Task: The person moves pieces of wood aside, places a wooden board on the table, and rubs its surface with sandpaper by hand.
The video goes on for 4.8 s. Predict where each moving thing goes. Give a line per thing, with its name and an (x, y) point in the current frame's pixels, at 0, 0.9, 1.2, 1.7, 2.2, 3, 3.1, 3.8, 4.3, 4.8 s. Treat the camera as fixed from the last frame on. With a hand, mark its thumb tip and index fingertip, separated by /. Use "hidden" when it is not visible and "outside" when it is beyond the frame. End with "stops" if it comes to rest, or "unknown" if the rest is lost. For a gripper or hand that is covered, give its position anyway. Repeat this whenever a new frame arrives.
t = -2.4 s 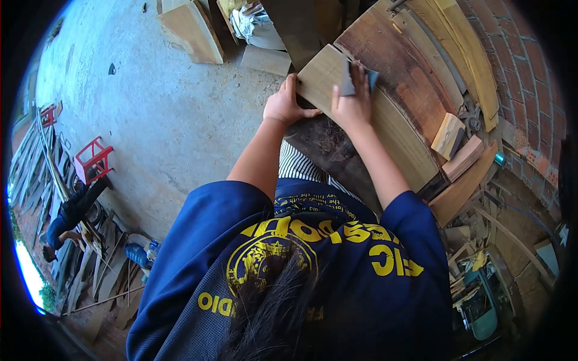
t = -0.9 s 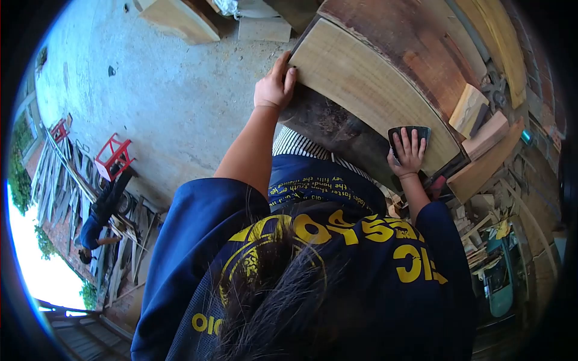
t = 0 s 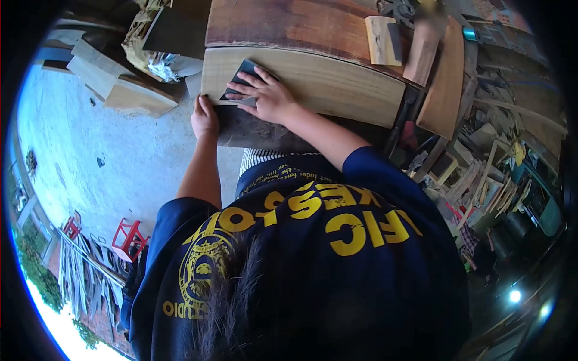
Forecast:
dark blue-grey sandpaper sheet: (246, 81) (261, 87) (376, 111) (279, 101) (316, 98) (285, 102) (252, 105) (265, 101) (344, 105) (297, 87)
right hand: (243, 107)/(230, 97) (239, 115)/(237, 84) (348, 109)/(361, 89) (262, 128)/(260, 99) (285, 117)/(299, 85) (272, 135)/(260, 110) (248, 138)/(233, 113) (256, 128)/(242, 106) (338, 127)/(321, 112) (293, 112)/(278, 99)

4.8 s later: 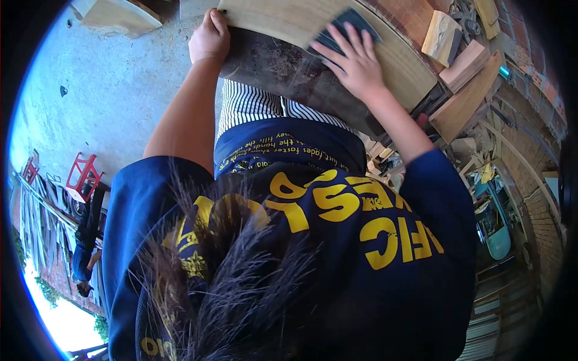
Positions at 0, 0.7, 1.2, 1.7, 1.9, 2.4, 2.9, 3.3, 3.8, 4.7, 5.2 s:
dark blue-grey sandpaper sheet: (344, 39) outside (405, 74) (380, 62) (409, 91) (405, 85) (370, 57) (393, 66) (400, 54) (417, 49) (361, 11)
right hand: (327, 63)/(317, 42) (244, 11)/outside (374, 66)/(392, 51) (348, 45)/(368, 26) (390, 60)/(413, 54) (383, 63)/(401, 52) (341, 40)/(358, 22) (384, 31)/(406, 35) (363, 37)/(383, 21) (393, 36)/(402, 28) (335, 14)/(342, 1)

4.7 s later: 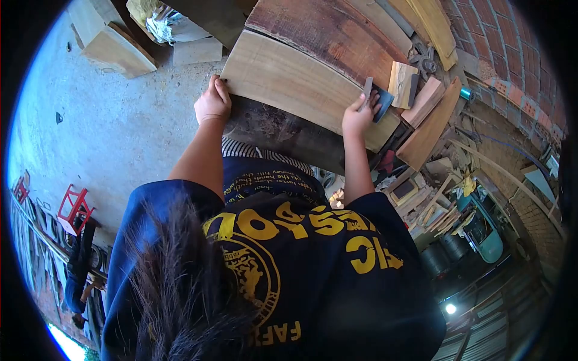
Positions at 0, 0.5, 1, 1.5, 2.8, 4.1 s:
dark blue-grey sandpaper sheet: (378, 100) (331, 75) (277, 73) (374, 143) (371, 135) hidden
right hand: (358, 92)/(366, 83) (311, 80)/(317, 68) (250, 89)/(245, 67) (353, 116)/(370, 109) (346, 112)/(363, 102) unknown

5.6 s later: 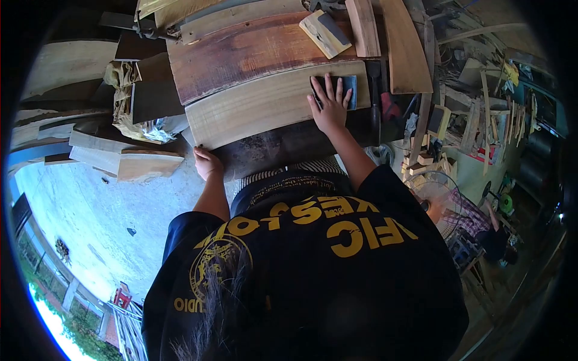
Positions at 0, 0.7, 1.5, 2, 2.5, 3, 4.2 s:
dark blue-grey sandpaper sheet: (334, 92) (340, 96) (361, 81) (336, 94) (304, 96) (292, 91) (281, 93)
right hand: (309, 97)/(312, 78) (313, 95)/(324, 77) (342, 78)/(355, 67) (314, 97)/(323, 80) (284, 110)/(282, 92) (277, 110)/(267, 95) (274, 118)/(259, 104)

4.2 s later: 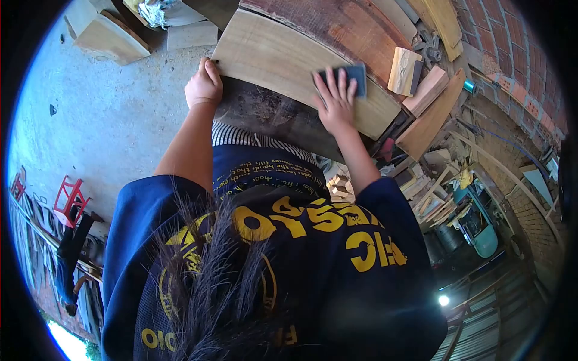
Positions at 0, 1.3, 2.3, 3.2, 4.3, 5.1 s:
dark blue-grey sandpaper sheet: (341, 83) (311, 37) (366, 82) (363, 69) (255, 29) (294, 76)
right hand: (312, 95)/(313, 72) (302, 55)/(290, 40) (346, 86)/(344, 69) (348, 79)/(340, 65) (242, 64)/(224, 48) (276, 108)/(264, 89)

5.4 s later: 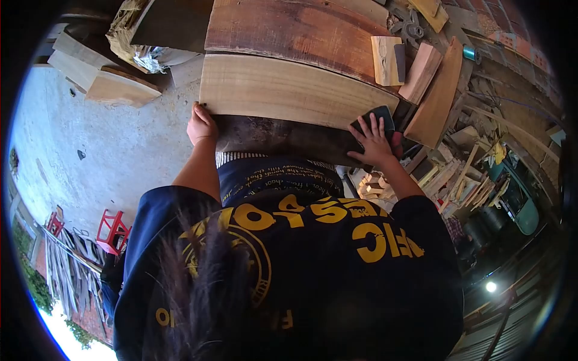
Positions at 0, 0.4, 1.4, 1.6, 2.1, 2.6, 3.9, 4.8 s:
dark blue-grey sandpaper sheet: (372, 125) (265, 90) (389, 129) (353, 114) (387, 130) (279, 83) (240, 91) (281, 103)
right hand: (347, 152)/(344, 125) (252, 132)/(239, 109) (358, 115)/(372, 102) (320, 104)/(334, 88) (362, 108)/(381, 99) (253, 101)/(254, 76) (222, 108)/(215, 87) (254, 131)/(246, 111)

